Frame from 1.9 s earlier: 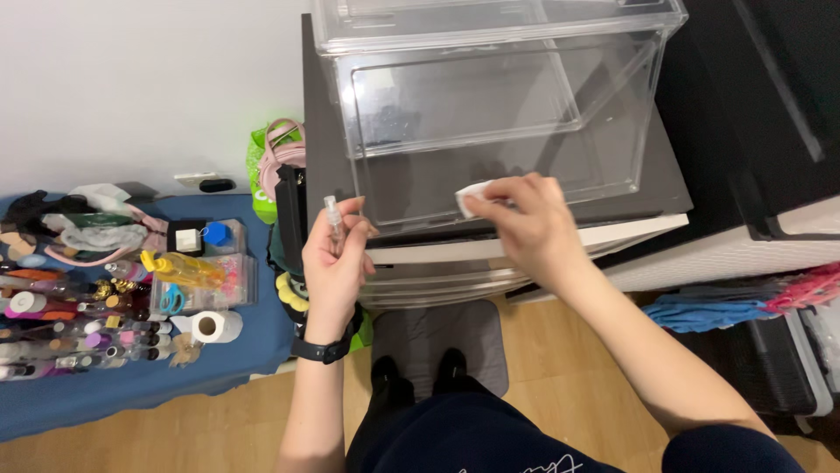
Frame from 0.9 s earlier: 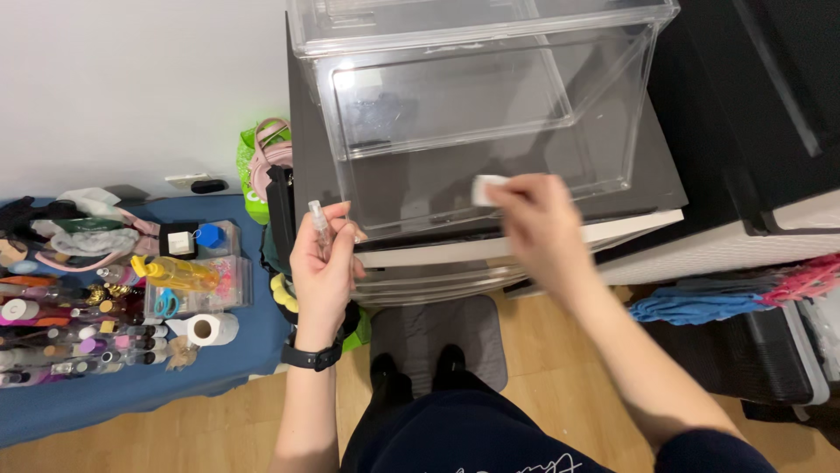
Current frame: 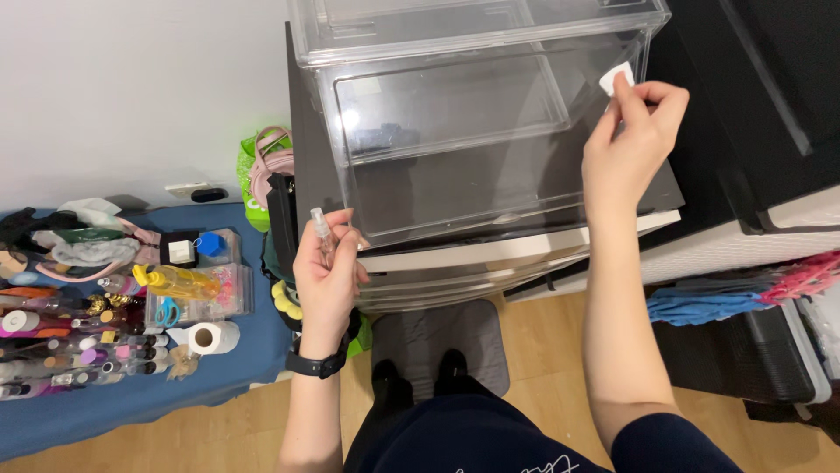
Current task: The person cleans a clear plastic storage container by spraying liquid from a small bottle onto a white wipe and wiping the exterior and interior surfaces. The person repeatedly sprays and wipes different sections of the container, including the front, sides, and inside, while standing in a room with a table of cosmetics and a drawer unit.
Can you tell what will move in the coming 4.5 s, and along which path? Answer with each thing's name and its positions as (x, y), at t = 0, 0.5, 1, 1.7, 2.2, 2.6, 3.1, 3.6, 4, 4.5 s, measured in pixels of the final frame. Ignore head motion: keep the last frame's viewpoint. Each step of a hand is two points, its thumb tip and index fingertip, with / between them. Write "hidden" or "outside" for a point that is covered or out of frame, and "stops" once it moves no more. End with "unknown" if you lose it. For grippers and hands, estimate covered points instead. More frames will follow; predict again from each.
white wipe: (616, 80) (426, 72) (380, 72) (634, 40) (630, 129) (617, 181) (487, 212) (537, 201) (615, 122) (506, 56)
right hand: (615, 104)/(614, 79) (444, 106)/(425, 71) (406, 108)/(377, 76) (651, 56)/(632, 47) (646, 144)/(631, 130) (631, 193)/(615, 181) (513, 222)/(489, 209) (557, 217)/(536, 198) (620, 147)/(612, 120) (507, 82)/(502, 53)

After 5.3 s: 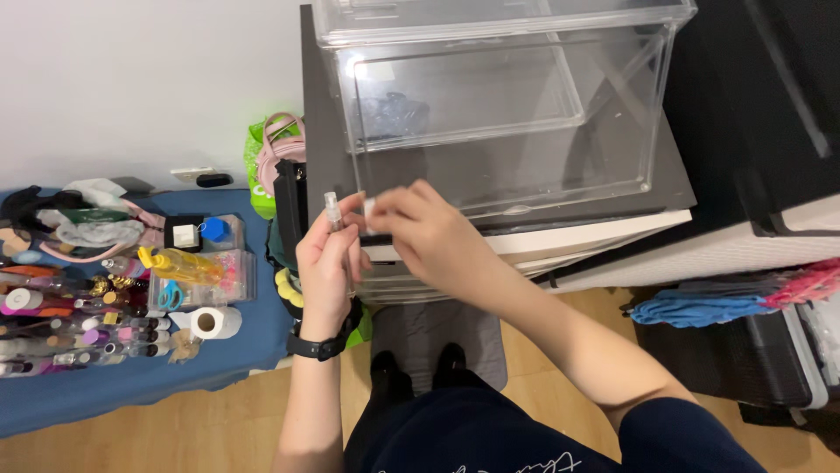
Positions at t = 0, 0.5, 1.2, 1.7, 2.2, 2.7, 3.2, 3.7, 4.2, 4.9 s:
white wipe: (371, 210) (533, 240) (641, 56) (646, 80) (654, 141) (667, 192) (666, 201) (654, 204) (590, 210) (627, 205)
left hand: (350, 227)/(359, 200) (371, 233)/(354, 198) (370, 230)/(332, 179) (381, 238)/(331, 179) (388, 235)/(339, 176) (388, 236)/(338, 179) (386, 235)/(337, 178) (391, 233)/(344, 175) stops
right hand: (399, 234)/(374, 222) (551, 242)/(544, 224) (648, 69)/(646, 56) (656, 93)/(651, 75) (660, 155)/(666, 142) (667, 202)/(682, 190) (668, 210)/(690, 192) (659, 214)/(675, 194) (594, 218)/(600, 195) (632, 215)/(630, 195)

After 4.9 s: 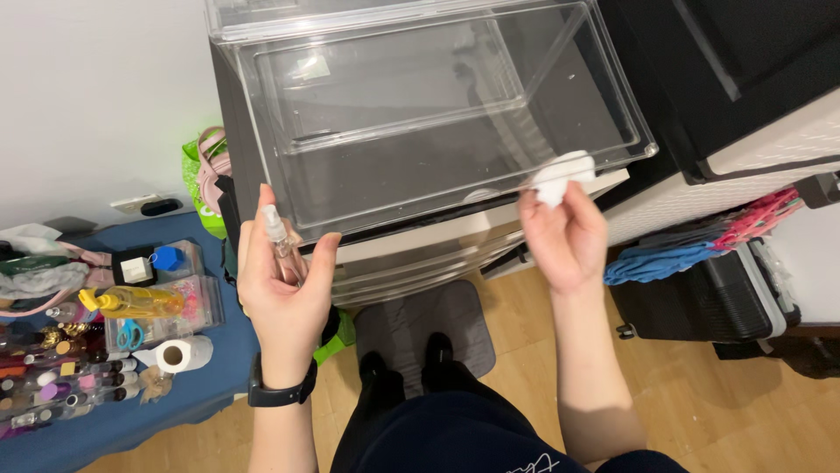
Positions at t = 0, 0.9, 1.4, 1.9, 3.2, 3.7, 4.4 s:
small clear spray bottle: (278, 235) (279, 239) (280, 239) (282, 236) (264, 238) stops
white wipe: (562, 176) (439, 212) (358, 232) (440, 215) (313, 237) (307, 236) (305, 228)
clear plastic container door: (438, 110) (434, 113) (436, 115) (440, 113) (418, 117) stops
right hand: (567, 185)/(563, 166) (455, 213)/(445, 193) (374, 229)/(360, 215) (453, 216)/(448, 192) (326, 215)/(301, 208) (320, 222)/(301, 218) (310, 212)/(292, 207)

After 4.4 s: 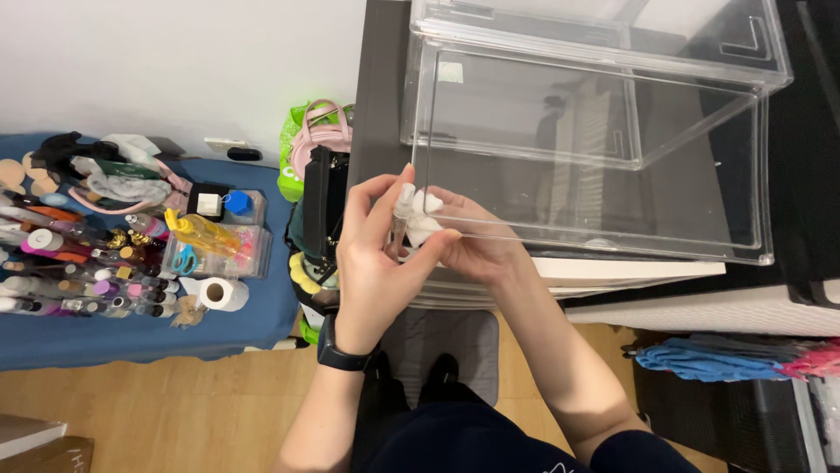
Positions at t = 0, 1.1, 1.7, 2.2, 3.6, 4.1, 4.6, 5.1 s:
white wipe: (423, 217) (433, 65) (478, 68) (569, 79) (727, 115) (738, 150) (733, 242) (696, 218)
right hand: (434, 204)/(417, 193) (449, 56)/(435, 55) (496, 64)/(483, 55) (585, 79)/(578, 68) (745, 124)/(735, 112) (749, 167)/(749, 151) (749, 257)/(747, 247) (702, 234)/(702, 217)

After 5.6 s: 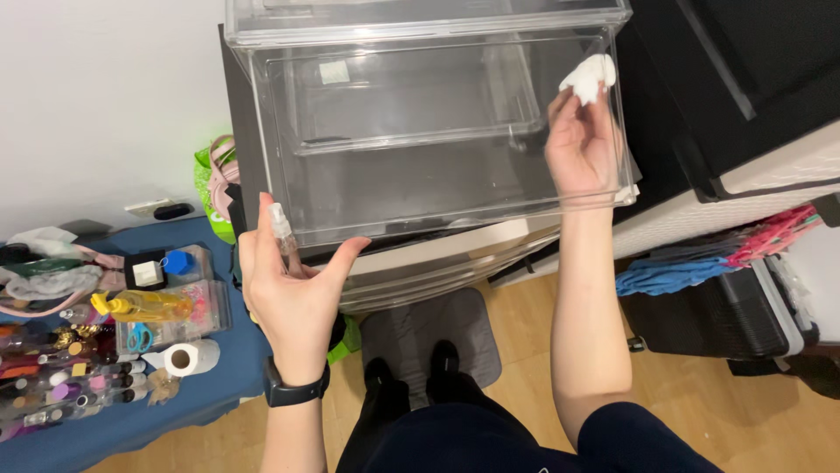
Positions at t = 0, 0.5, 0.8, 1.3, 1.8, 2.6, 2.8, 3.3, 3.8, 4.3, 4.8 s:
small clear spray bottle: (283, 234) (284, 236) (282, 233) (287, 235) (285, 234) (287, 232) (288, 233) (302, 232) (304, 232) (303, 233) (297, 236)
white wipe: (588, 78) (606, 163) (611, 185) (567, 66) (562, 139) (549, 63) (550, 48) (409, 64) (294, 80) (417, 78) (586, 73)
left hand: (359, 238)/(267, 190) (360, 239)/(270, 190) (357, 238)/(266, 189) (360, 239)/(273, 190) (359, 236)/(270, 188) (362, 234)/(272, 187) (363, 236)/(272, 188) (373, 235)/(279, 190) (379, 234)/(278, 189) (375, 234)/(279, 191) (372, 238)/(278, 195)
right hand: (600, 93)/(595, 77) (619, 177)/(612, 159) (619, 194)/(618, 178) (574, 81)/(580, 63) (570, 151)/(568, 138) (558, 76)/(558, 57) (559, 61)/(563, 40) (424, 75)/(417, 48) (315, 86)/(296, 65) (438, 85)/(423, 66) (596, 92)/(600, 67)

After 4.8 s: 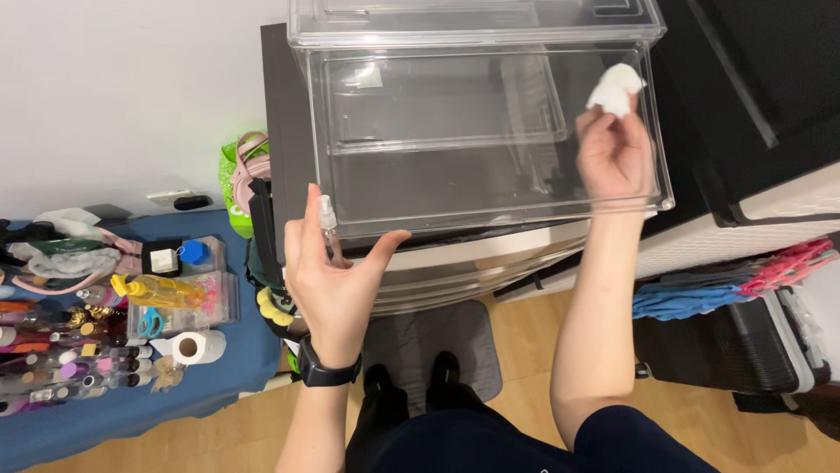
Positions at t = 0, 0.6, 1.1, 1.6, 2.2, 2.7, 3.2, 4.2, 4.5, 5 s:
white wipe: (616, 89) (531, 93) (360, 118) (364, 135) (567, 119) (634, 130) (436, 142) (508, 163) (610, 161) (645, 172)
right hand: (624, 109)/(630, 84) (542, 111)/(539, 89) (381, 131)/(366, 105) (382, 138)/(362, 116) (578, 137)/(575, 121) (642, 148)/(640, 132) (456, 146)/(438, 140) (531, 180)/(515, 159) (618, 183)/(612, 160) (650, 193)/(664, 179)

